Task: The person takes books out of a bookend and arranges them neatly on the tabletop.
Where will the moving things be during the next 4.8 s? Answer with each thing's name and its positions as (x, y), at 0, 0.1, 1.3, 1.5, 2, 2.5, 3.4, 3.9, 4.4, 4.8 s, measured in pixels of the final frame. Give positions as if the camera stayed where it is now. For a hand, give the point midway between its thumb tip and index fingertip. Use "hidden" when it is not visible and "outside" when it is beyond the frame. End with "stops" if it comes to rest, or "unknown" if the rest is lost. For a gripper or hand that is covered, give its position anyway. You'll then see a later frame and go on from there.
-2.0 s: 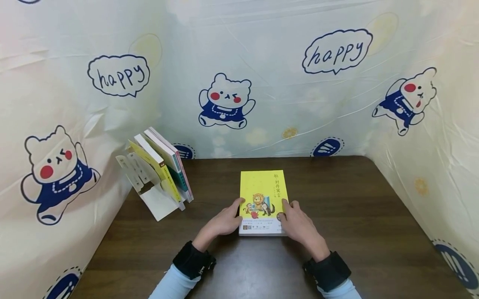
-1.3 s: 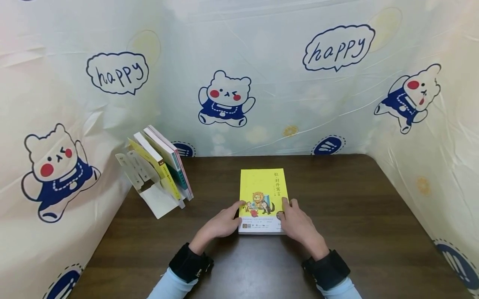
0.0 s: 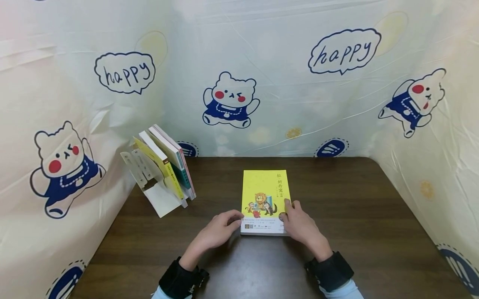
left hand: (235, 221) (234, 219) (191, 191) (184, 190) (173, 185) (160, 173) (160, 173) (159, 172) (161, 175) (164, 179)

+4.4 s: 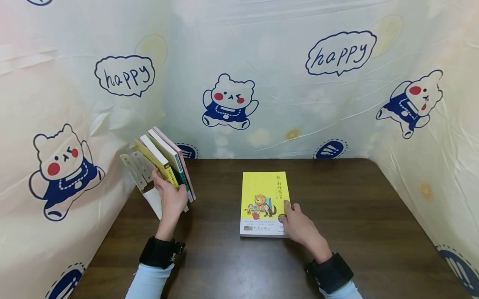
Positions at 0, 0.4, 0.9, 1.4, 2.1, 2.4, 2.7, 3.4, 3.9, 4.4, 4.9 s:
yellow book with a grey warrior illustration: (162, 169) (165, 172) (165, 172) (166, 173) (167, 176) (168, 176) (168, 176) (167, 177) (166, 179) stops
left hand: (161, 176) (164, 180) (165, 179) (165, 180) (167, 184) (169, 181) (168, 182) (166, 184) (164, 186) (160, 188) (160, 187)

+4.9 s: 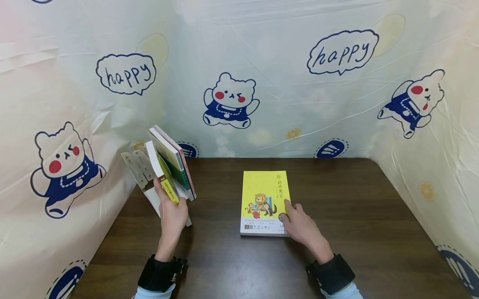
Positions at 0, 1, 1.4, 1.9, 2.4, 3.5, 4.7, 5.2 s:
yellow book with a grey warrior illustration: (165, 179) (163, 179) (162, 178) (163, 178) (164, 176) (178, 178) (206, 180) (210, 181)
left hand: (161, 185) (158, 189) (156, 190) (158, 190) (159, 192) (178, 196) (202, 195) (203, 190)

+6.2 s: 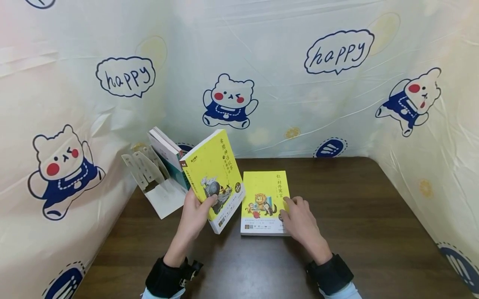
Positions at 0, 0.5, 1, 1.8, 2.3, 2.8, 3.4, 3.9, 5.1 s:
yellow book with a grey warrior illustration: (214, 180) (220, 179) (228, 181) (233, 184) (236, 185) (237, 185) (237, 183) (242, 183) (249, 183)
left hand: (207, 185) (212, 184) (215, 184) (215, 184) (216, 182) (215, 183) (210, 179) (210, 183) (220, 187)
right hand: (276, 206) (269, 198) (258, 190) (251, 185) (254, 187) (253, 187) (252, 186) (257, 186) (262, 187)

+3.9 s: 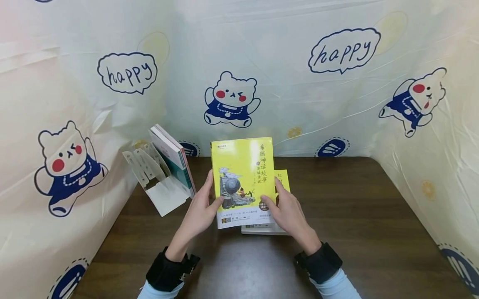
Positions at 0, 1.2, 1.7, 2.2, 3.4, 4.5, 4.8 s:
yellow book with a grey warrior illustration: (244, 183) (251, 183) (256, 186) (260, 190) (267, 193) (268, 197) (268, 198)
left hand: (212, 183) (222, 187) (228, 189) (234, 193) (242, 193) stops
right hand: (259, 186) (264, 187) (269, 188) (272, 191) (278, 194) (281, 196) (281, 197)

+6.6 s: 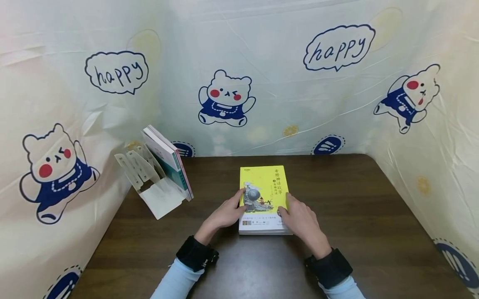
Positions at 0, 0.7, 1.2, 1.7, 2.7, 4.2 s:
left hand: (239, 196) (238, 198) (238, 198) (238, 199) (227, 195) (168, 171)

